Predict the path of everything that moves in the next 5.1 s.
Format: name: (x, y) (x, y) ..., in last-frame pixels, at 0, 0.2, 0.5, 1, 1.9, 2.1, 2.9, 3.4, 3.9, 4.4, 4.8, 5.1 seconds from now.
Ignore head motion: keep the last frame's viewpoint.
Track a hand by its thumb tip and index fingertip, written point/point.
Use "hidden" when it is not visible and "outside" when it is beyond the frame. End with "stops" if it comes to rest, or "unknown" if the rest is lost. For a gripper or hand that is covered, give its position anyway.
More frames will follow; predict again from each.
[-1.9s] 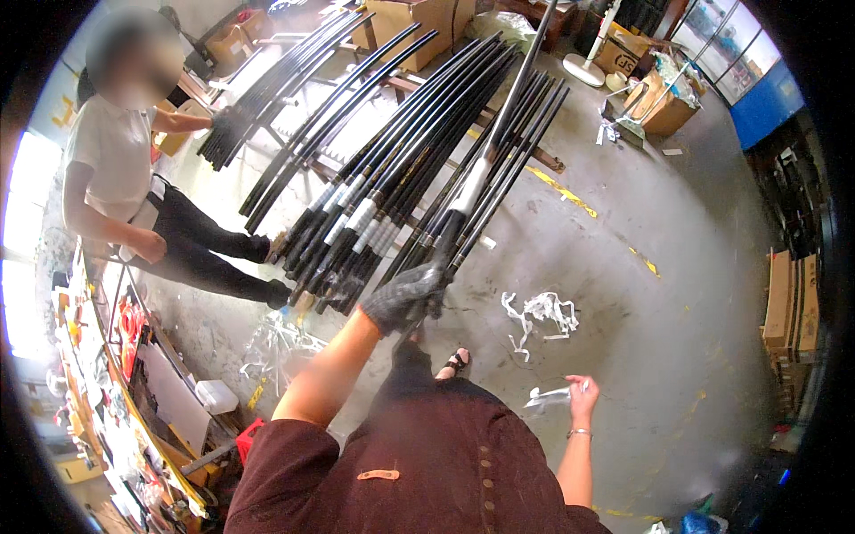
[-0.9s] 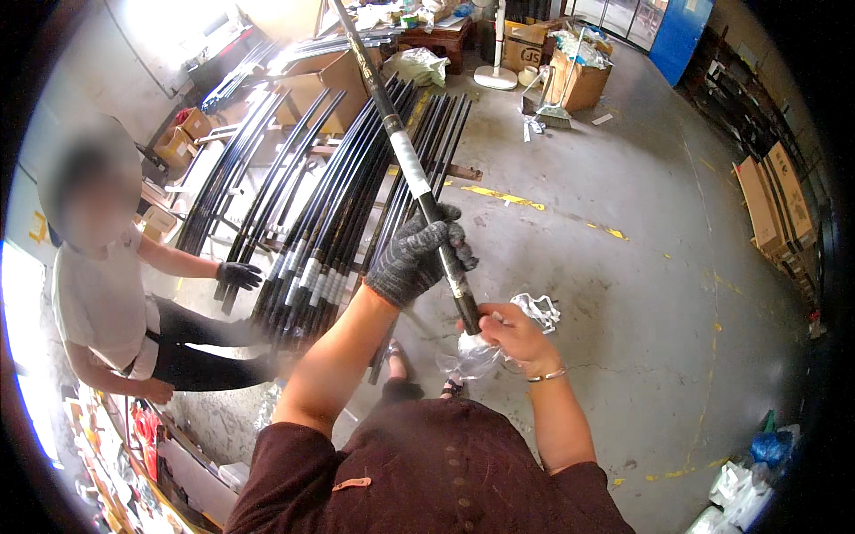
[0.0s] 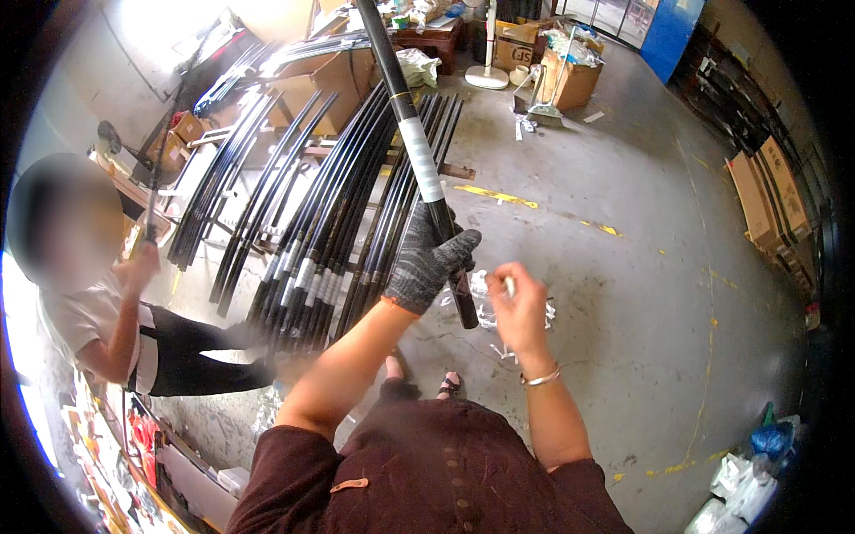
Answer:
black fishing rod section: (403, 107) (428, 125) (390, 134) (329, 143) (457, 145) (450, 137) (454, 136) (387, 159) (282, 217) (376, 211) (363, 243) (363, 243)
bunch of white tape strips: (492, 292) (503, 281) (501, 281) (560, 282) (444, 228) (442, 243) (449, 253) (491, 284) (620, 323) (578, 415) (573, 417) (541, 391)
left hand: (475, 240)/(459, 220) (474, 254)/(476, 235) (452, 265)/(468, 244) (396, 230)/(388, 212) (416, 278)/(415, 234) (419, 274)/(422, 236) (404, 302)/(425, 263) (375, 286)/(384, 271) (292, 303)/(309, 268) (366, 285)/(352, 268) (370, 294)/(359, 280) (345, 319)/(333, 304)
right hand: (485, 278)/(495, 278) (505, 259)/(512, 263) (518, 240)/(524, 241) (587, 255)/(592, 258) (420, 216)/(425, 200) (426, 233)/(430, 220) (460, 237)/(468, 240) (509, 265)/(511, 268) (637, 334)/(642, 332) (594, 447)/(603, 448) (599, 410)/(597, 409) (574, 381)/(579, 382)

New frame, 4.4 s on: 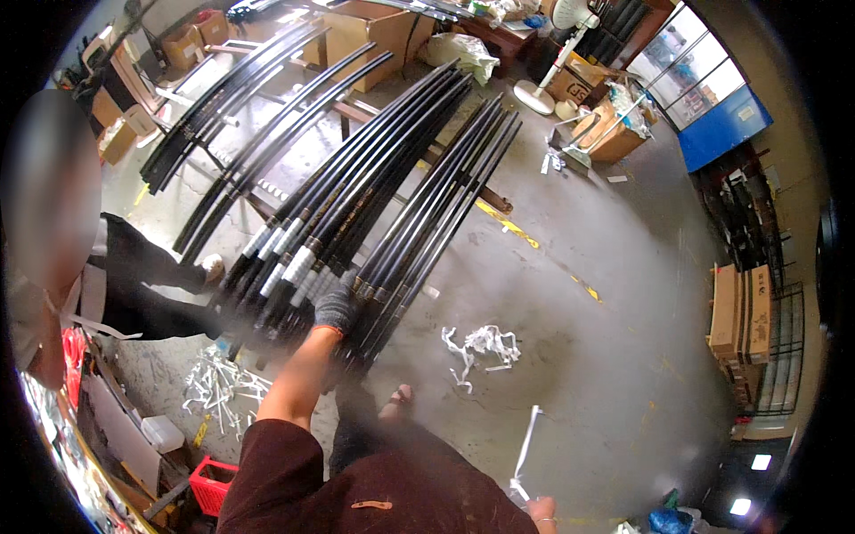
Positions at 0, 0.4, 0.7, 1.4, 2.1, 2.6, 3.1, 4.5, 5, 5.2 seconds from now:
black fishing rod section: (405, 220) (378, 251) (378, 251) hidden hidden hidden hidden hidden hidden hidden
black fishing rod section: hidden hidden (335, 266) (340, 254) (570, 198) (559, 177) (611, 232) (649, 312) (643, 300) (634, 290)
bunch of white tape strips: (522, 467) (524, 475) (504, 446) (488, 444) (481, 392) (494, 375) (509, 361) (548, 392) (544, 390) (543, 401)
left hand: (363, 296)/(352, 271) (363, 304)/(354, 283) (330, 328)/(321, 308) (288, 345)/(288, 336) (480, 354)/(489, 329) (487, 394)/(494, 341) (463, 414)/(485, 334) (536, 382)/(550, 336) (532, 381)/(543, 334) (532, 380)/(537, 328)
right hand: (530, 500)/(537, 503) (549, 476)/(548, 475) (538, 447)/(543, 450) (506, 437)/(508, 437) (463, 392)/(477, 370) (501, 348)/(510, 354) (536, 357)/(541, 357) (540, 379)/(544, 374) (535, 381)/(542, 373) (532, 395)/(538, 395)

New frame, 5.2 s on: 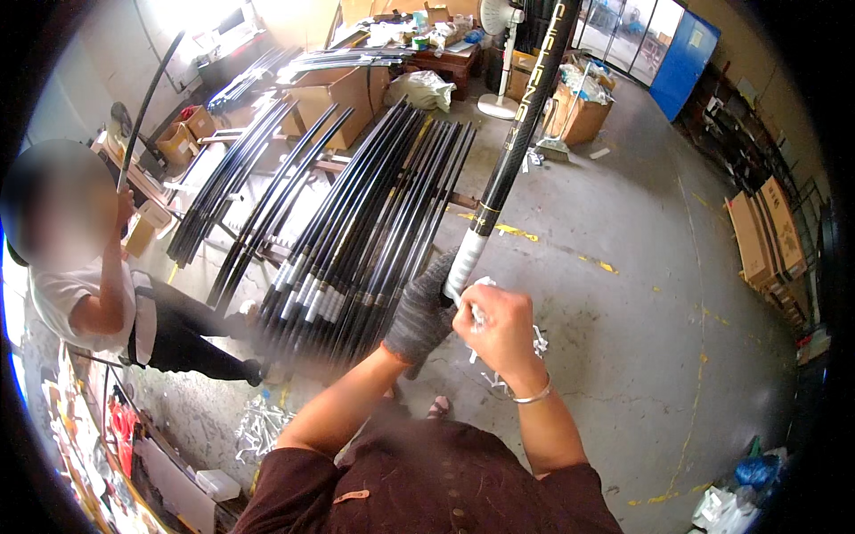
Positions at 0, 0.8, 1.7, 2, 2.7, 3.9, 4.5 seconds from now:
black fishing rod section: (501, 184) (416, 209) (366, 239) (370, 240) (355, 276) hidden hidden
black fishing rod section: hidden hidden hidden hidden (337, 288) (361, 237) (351, 152)
bunch of white tape strips: (478, 310) (472, 309) (563, 462) (548, 457) (528, 443) (471, 386) (427, 331)
left hand: (475, 303)/(464, 257) (406, 328)/(427, 292) (364, 307)/(353, 292) (371, 300)/(360, 284) (337, 346)/(326, 332) (339, 380)/(342, 354) (409, 338)/(404, 322)
right hand: (467, 306)/(470, 303) (518, 287)/(520, 287) (581, 458)/(587, 456) (580, 468)/(587, 469) (556, 440)/(561, 442) (478, 372)/(486, 354) (436, 315)/(447, 309)

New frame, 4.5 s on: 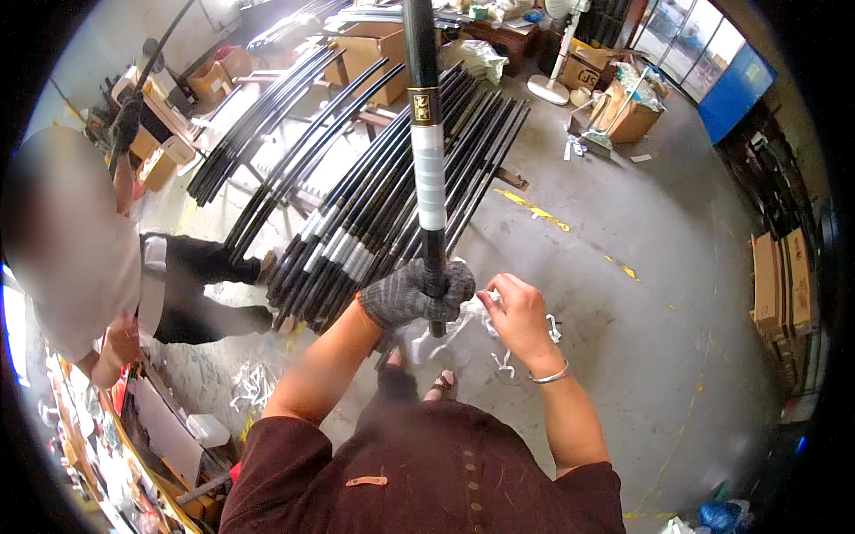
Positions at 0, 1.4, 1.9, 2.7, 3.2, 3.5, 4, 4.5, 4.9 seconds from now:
black fishing rod section: (425, 107) (524, 167) (522, 170) (429, 202) (308, 183) (377, 206) (403, 213) (400, 231) hidden
bunch of white tape strips: (470, 312) (529, 314) (488, 283) (567, 364) (601, 403) (590, 362) (559, 302) (536, 324) (540, 307)
left hand: (458, 320)/(453, 301) (460, 281)/(467, 236) (477, 296)/(473, 248) (384, 324)/(407, 295) (313, 265)/(322, 229) (358, 267)/(353, 246) (392, 258)/(385, 241) (340, 308)/(338, 292) (327, 317)/(325, 303)
right hand: (483, 296)/(494, 292) (536, 290)/(545, 276) (485, 277)/(489, 272) (611, 354)/(615, 351) (636, 385)/(639, 386) (597, 345)/(600, 344) (580, 304)/(581, 316) (568, 326)/(570, 301) (567, 304)/(571, 288)

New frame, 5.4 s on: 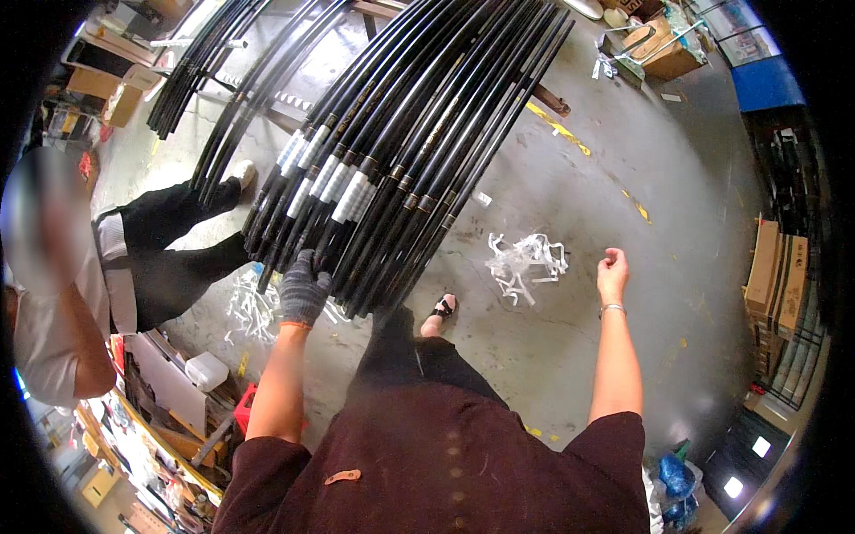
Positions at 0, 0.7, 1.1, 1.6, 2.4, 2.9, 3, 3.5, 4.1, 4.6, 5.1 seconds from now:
black fishing rod section: (370, 164) (548, 77) (567, 73) (612, 113) (630, 111) (599, 114) (566, 118) (514, 129) (450, 111) (450, 166) (410, 160)
white tape strip: hidden (528, 129) (545, 132) (574, 157) (568, 187) (519, 234) (496, 251) (510, 238) (521, 256) (514, 313) (634, 360)
left hand: (323, 275)/(312, 253) (509, 259)/(512, 244) (527, 286)/(526, 242) (519, 301)/(520, 253) (521, 313)/(530, 266) (495, 353)/(501, 290) (496, 339)/(506, 253) (458, 321)/(483, 263) (432, 248)/(444, 195) (401, 291)/(415, 232) (394, 241)/(386, 192)
right hand: (601, 262)/(605, 252) (480, 326)/(504, 303) (510, 300)/(520, 305) (519, 276)/(530, 280) (578, 273)/(583, 262) (528, 300)/(525, 290) (518, 316)/(521, 312) (573, 233)/(577, 232) (610, 307)/(610, 307) (622, 364)/(627, 364) (635, 398)/(635, 402)

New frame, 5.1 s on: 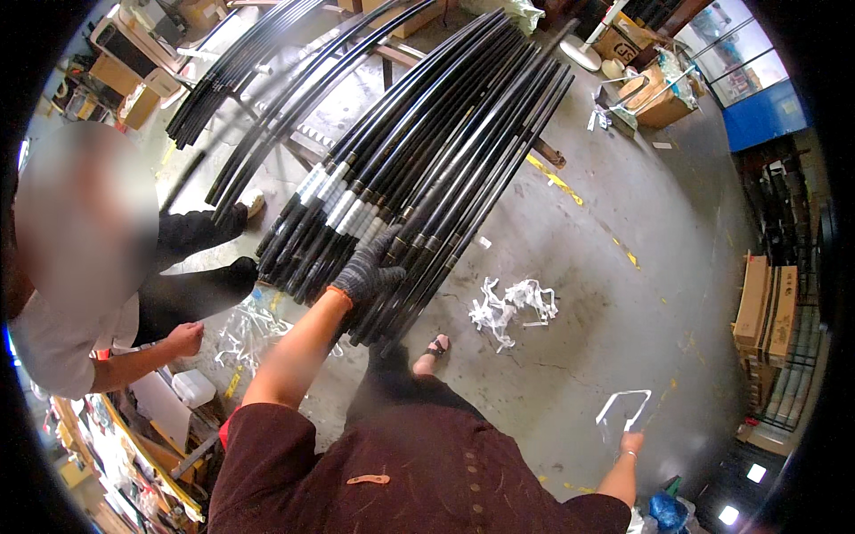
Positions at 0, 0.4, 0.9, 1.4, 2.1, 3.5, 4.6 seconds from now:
black fishing rod section: (427, 203) (437, 185) (421, 197) hidden hidden hidden hidden
black fishing rod section: hidden hidden (390, 215) (394, 214) (406, 199) (600, 100) (572, 70)
white tape strip: (623, 398) (578, 429) (546, 411) (533, 400) (529, 396) (528, 385) (546, 379)
left hand: (406, 275)/(402, 230) (409, 246)/(412, 218) (393, 275)/(383, 257) (340, 310)/(326, 306) (345, 302)/(349, 299) (586, 316)/(588, 272) (570, 311)/(566, 276)
right hand: (624, 434)/(624, 438) (595, 453)/(593, 457) (581, 438)/(585, 438) (578, 410)/(582, 411) (561, 400)/(567, 401) (541, 357)/(551, 345) (547, 342)/(563, 338)

